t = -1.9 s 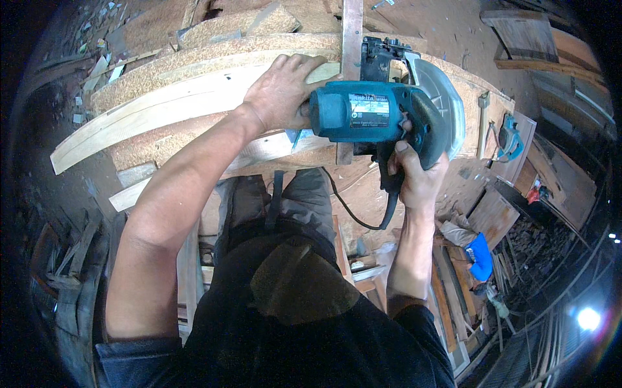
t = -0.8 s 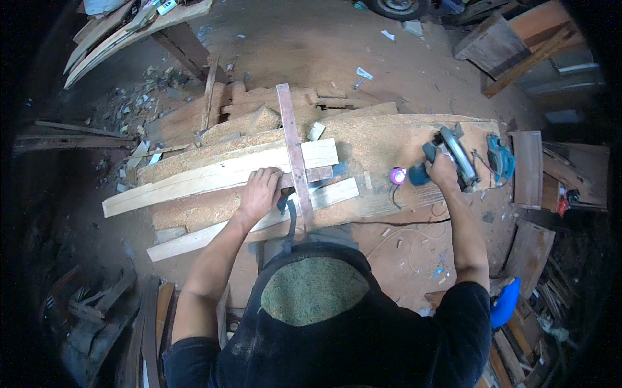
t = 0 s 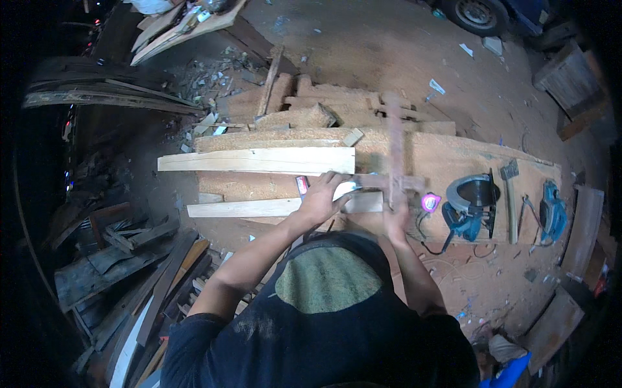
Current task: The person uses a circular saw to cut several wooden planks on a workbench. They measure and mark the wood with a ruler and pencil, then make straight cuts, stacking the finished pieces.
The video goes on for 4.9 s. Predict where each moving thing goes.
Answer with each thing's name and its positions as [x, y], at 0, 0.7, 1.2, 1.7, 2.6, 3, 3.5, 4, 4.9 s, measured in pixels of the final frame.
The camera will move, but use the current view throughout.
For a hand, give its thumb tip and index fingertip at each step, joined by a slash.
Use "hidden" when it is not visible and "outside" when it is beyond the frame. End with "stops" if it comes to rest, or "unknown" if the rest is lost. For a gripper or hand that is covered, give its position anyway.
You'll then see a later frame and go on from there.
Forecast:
cross-shaped wooden saw guide: [395, 177] [404, 193] stops
long pale wooden plank: [282, 207] [282, 207] [282, 207] [282, 207] [282, 207] [286, 202] [286, 202] [292, 199] [256, 148]
metal try square with pink handle: [305, 188] [305, 188] [305, 188] [305, 188] [305, 188] [296, 196] [344, 235] [378, 257] [380, 251]
green carpenter pencil: [318, 189] [318, 189] [318, 189] [324, 187] [308, 211] [338, 241] [354, 252] [391, 265] [381, 271]
left hand: [347, 198]/[346, 178] [259, 164]/[254, 170] [247, 169]/[247, 171] [254, 221]/[251, 216] [278, 221]/[276, 203] [298, 205]/[298, 190] [359, 237]/[351, 242] [304, 217]/[304, 193] [248, 169]/[261, 141]
right hand: [382, 202]/[394, 191] [359, 147]/[363, 144] [356, 151]/[361, 141] [307, 193]/[321, 190] [303, 222]/[311, 212] [331, 246]/[335, 243] [333, 253]/[340, 246] [382, 263]/[380, 261] [381, 261]/[385, 252]

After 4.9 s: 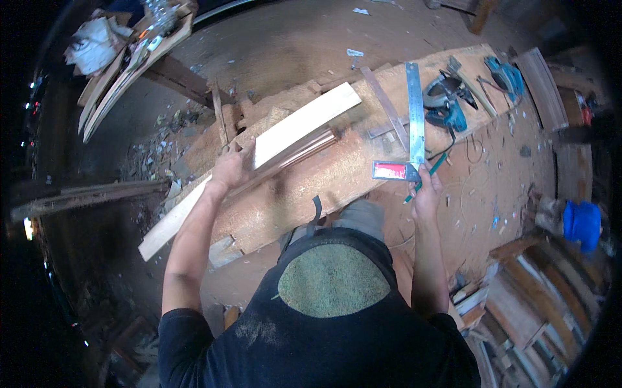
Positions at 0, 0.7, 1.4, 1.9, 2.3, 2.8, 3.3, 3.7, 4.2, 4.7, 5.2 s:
long pale wooden plank: [243, 161] [259, 149] [277, 138] [276, 137] [273, 137] [272, 137] [272, 134] [272, 134] [272, 133] [269, 137] [269, 138]
metal try square with pink handle: [416, 150] [391, 141] [334, 113] [341, 114] [343, 115] [344, 114] [344, 112] [344, 109] [344, 111] [345, 110] [369, 121]
green carpenter pencil: [426, 178] [399, 168] [351, 136] [355, 139] [357, 138] [358, 139] [387, 137] [355, 94] [360, 103] [384, 121] [382, 135]
left hand: [249, 174]/[250, 139] [287, 155]/[279, 126] [330, 149]/[335, 118] [329, 151]/[341, 120] [328, 147]/[341, 117] [329, 147]/[342, 117] [330, 147]/[341, 118] [330, 148]/[341, 118] [329, 148]/[341, 118] [328, 148]/[341, 118] [305, 156]/[301, 122]
right hand: [421, 166]/[417, 160] [387, 161]/[387, 164] [332, 134]/[331, 135] [335, 134]/[335, 133] [337, 134]/[336, 135] [338, 134]/[337, 133] [390, 132]/[378, 129] [358, 89]/[357, 91] [360, 86]/[366, 94] [370, 120]/[369, 124] [364, 135]/[363, 136]

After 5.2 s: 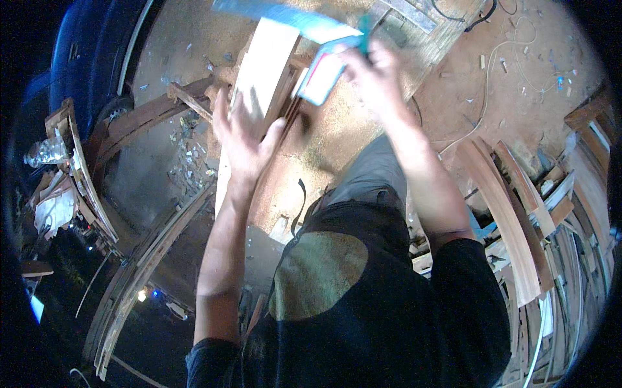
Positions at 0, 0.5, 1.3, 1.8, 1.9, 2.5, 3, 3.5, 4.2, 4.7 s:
teal circular saw: hidden hidden outside outside outside outside hidden [181, 96] [214, 170] [215, 167]
cross-shaped wooden saw guide: [400, 9] [400, 9] outside [261, 88] [260, 89] [246, 89] [229, 90] [235, 105] [221, 112] [225, 111]
long pale wooden plank: [239, 118] [239, 146] [239, 131] [236, 130] [236, 128] [234, 141] [236, 155] [232, 162] [233, 185] [234, 183]
metal try square with pink handle: [321, 31] [408, 41] [321, 62] [321, 62] [321, 62] [321, 62] [321, 62] [321, 62] hidden hidden
green carpenter pencil: [364, 39] [428, 69] [418, 6] [327, 104] [311, 104] [385, 54] [385, 54] hidden hidden hidden
left hand: [281, 125]/[241, 93] [250, 177]/[220, 162] [266, 144]/[234, 122] [291, 127]/[243, 91] [297, 127]/[249, 86] [296, 125]/[248, 88] [300, 121]/[256, 86] [298, 117]/[253, 80] [300, 107]/[256, 71] [299, 106]/[257, 71]
right hand: [338, 50]/[340, 50] [409, 51]/[410, 52] [410, 27]/[418, 2] [327, 118]/[327, 89] [312, 116]/[315, 89] outside outside [430, 46]/[423, 34] [357, 112]/[353, 92] [359, 110]/[358, 93]

